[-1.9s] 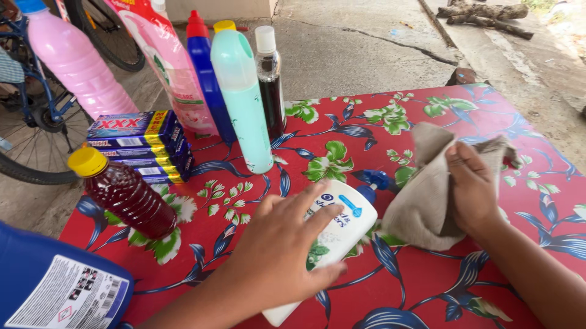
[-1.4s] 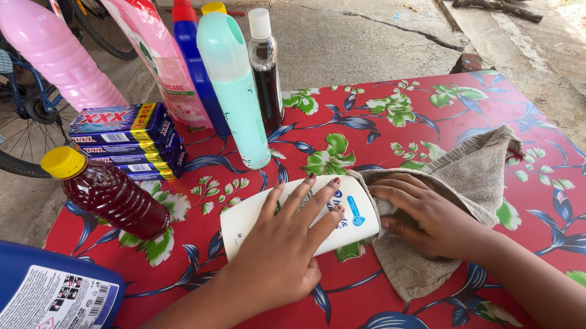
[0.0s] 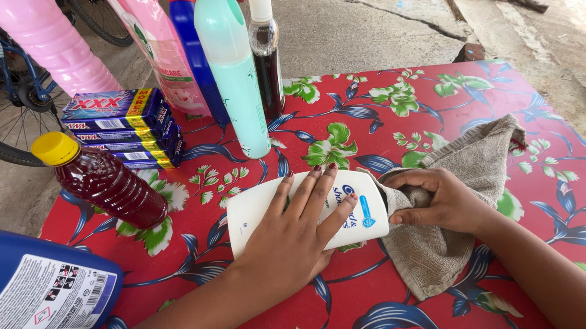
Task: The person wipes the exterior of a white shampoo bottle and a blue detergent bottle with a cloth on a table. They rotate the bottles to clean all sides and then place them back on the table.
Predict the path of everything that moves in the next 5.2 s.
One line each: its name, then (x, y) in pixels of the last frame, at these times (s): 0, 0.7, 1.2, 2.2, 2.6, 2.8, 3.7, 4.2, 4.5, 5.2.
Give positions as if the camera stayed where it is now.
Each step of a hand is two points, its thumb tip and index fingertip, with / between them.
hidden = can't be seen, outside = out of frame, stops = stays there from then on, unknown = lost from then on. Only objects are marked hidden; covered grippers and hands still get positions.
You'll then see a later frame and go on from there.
white shampoo bottle with blue pump: (311, 216) (309, 207) (308, 203) (308, 202) (305, 205) (304, 204) (308, 206) stops
beige cloth: (449, 201) (453, 179) (451, 181) stops
left hand: (333, 254)/(350, 194) (331, 249)/(346, 189) (334, 228)/(344, 188) (337, 224)/(342, 188) (332, 235)/(342, 189) (328, 238)/(341, 185) (328, 241)/(345, 191) (330, 240)/(347, 191) (330, 242)/(348, 193) (332, 246)/(351, 193)
right hand: (394, 222)/(380, 189) (442, 153)/(434, 148) (444, 163)/(433, 156) (444, 163)/(431, 155) (441, 159)/(425, 159) (399, 215)/(382, 187) (392, 213)/(384, 193) (391, 217)/(379, 190) (390, 230)/(383, 190) (394, 196)/(386, 197)

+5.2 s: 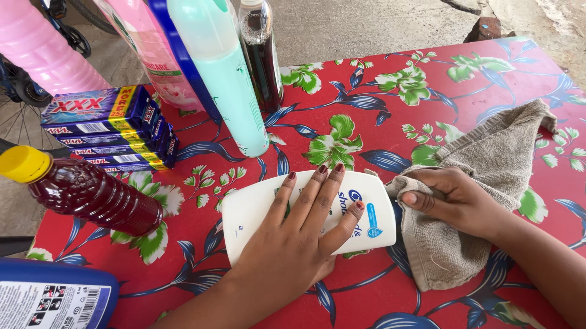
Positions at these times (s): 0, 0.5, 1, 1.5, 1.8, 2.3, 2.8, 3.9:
white shampoo bottle with blue pump: (313, 218) (313, 217) (357, 183) (345, 184) (337, 186) (355, 190) (348, 186) (362, 199)
beige cloth: (467, 187) (474, 193) (483, 189) (485, 183) (484, 190) (485, 191) (483, 185) (481, 188)
left hand: (336, 258)/(356, 202) (336, 259)/(357, 200) (325, 222)/(304, 181) (309, 210)/(272, 157) (299, 190)/(269, 160) (326, 235)/(272, 171) (315, 219)/(272, 161) (319, 229)/(284, 167)
right hand: (404, 199)/(394, 199) (401, 235)/(391, 194) (451, 184)/(425, 157) (437, 181)/(427, 157) (425, 204)/(426, 162) (436, 205)/(428, 164) (438, 183)/(427, 160) (481, 144)/(455, 151)

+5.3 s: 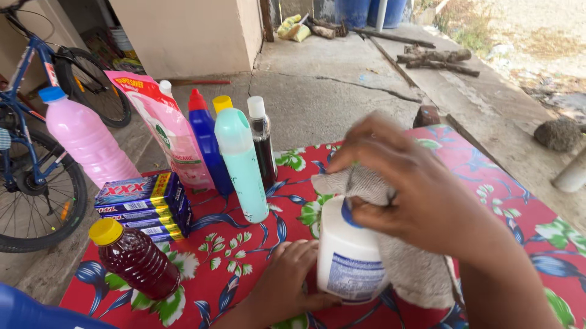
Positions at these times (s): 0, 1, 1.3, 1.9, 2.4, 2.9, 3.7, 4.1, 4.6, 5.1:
white shampoo bottle with blue pump: (350, 254) (345, 245) (342, 244) (339, 245) (337, 247) (339, 254) (350, 261) (346, 252) (345, 252) (329, 241)
beige cloth: (407, 251) (400, 234) (393, 241) (395, 252) (398, 253) (395, 252) (432, 264) (415, 252) (417, 252) (392, 254)
left hand: (337, 305)/(325, 249) (337, 288)/(322, 230) (337, 287)/(322, 235) (339, 287)/(318, 231) (337, 289)/(319, 233) (337, 291)/(320, 233) (342, 299)/(325, 237) (337, 292)/(317, 232) (338, 291)/(320, 231) (335, 286)/(322, 232)
right hand: (350, 206)/(340, 166) (342, 184)/(347, 149) (343, 188)/(332, 154) (356, 198)/(333, 163) (351, 202)/(334, 170) (352, 209)/(346, 187) (371, 196)/(382, 221) (363, 172)/(361, 196) (363, 182)/(353, 188) (329, 181)/(335, 166)

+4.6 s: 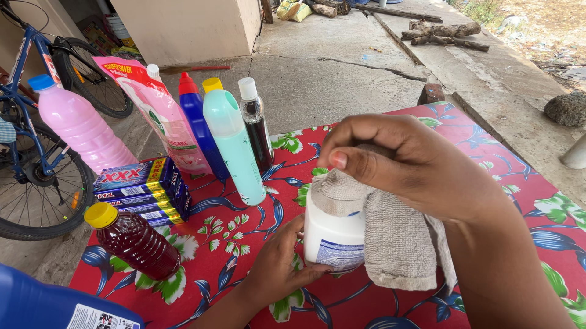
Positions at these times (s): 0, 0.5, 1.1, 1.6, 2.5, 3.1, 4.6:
white shampoo bottle with blue pump: (334, 232) (318, 222) (318, 221) (316, 219) (325, 222) (319, 222) (310, 234)
beige cloth: (394, 228) (369, 232) (368, 218) (365, 218) (383, 203) (375, 198) (342, 191)
left hand: (329, 271)/(308, 213) (325, 266)/(310, 214) (326, 264)/(312, 215) (326, 264)/(314, 214) (323, 262)/(313, 213) (320, 260)/(307, 213) (344, 233)/(319, 182)
right hand: (337, 159)/(329, 166) (302, 160)/(309, 144) (333, 131)/(314, 133) (334, 132)/(322, 147) (347, 148)/(351, 133) (357, 140)/(355, 126) (323, 200)/(327, 171)

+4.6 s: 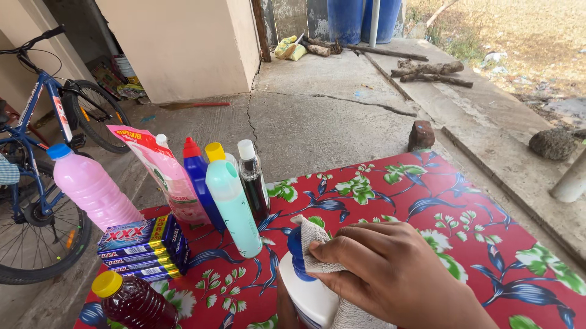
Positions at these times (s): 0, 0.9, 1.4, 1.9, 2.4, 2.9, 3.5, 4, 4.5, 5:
white shampoo bottle with blue pump: (309, 292) (299, 287) (301, 268) (297, 269) (300, 271) (308, 270) (317, 262) (307, 258) stops
beige cloth: (334, 274) (301, 269) (375, 292) (394, 284) (396, 293) (395, 296) (406, 284) (399, 283) (396, 292) (402, 290)
left hand: (341, 293)/(316, 238) (344, 299)/(314, 240) (332, 293)/(302, 239) (326, 297)/(295, 242) (324, 305)/(290, 245) (334, 320)/(284, 245) (317, 309)/(279, 259) (316, 298)/(274, 250) (313, 297)/(270, 253) (315, 299)/(274, 255)
right hand: (318, 283)/(320, 255) (297, 289)/(297, 263) (298, 301)/(316, 301) (333, 265)/(327, 244) (330, 282)/(326, 247) (332, 276)/(334, 254) (347, 253)/(347, 238) (337, 270)/(342, 243) (325, 279)/(336, 236) (352, 273)/(346, 272)

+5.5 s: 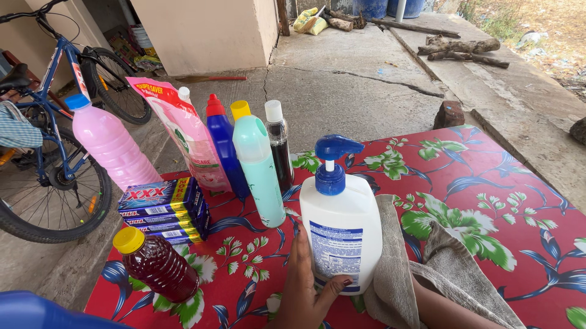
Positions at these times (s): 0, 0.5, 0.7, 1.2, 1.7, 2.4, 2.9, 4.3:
white shampoo bottle with blue pump: (341, 231) (332, 226) (335, 225) (338, 231) (337, 231) (342, 233) (332, 237) (333, 214)
beige cloth: (426, 265) (426, 271) (431, 269) (434, 264) (430, 267) (433, 269) (428, 270) (411, 268)
left hand: (343, 277)/(299, 229) (338, 280)/(293, 233) (337, 278)/(294, 234) (345, 278)/(298, 232) (342, 277)/(296, 231) (329, 264)/(301, 223) (306, 266)/(320, 233) (293, 246)/(329, 248)
right hand: (374, 255)/(367, 257) (338, 273)/(374, 210) (335, 274)/(368, 205) (381, 247)/(366, 245) (386, 239)/(372, 237) (392, 250)/(379, 230) (358, 273)/(355, 253) (326, 300)/(315, 244)

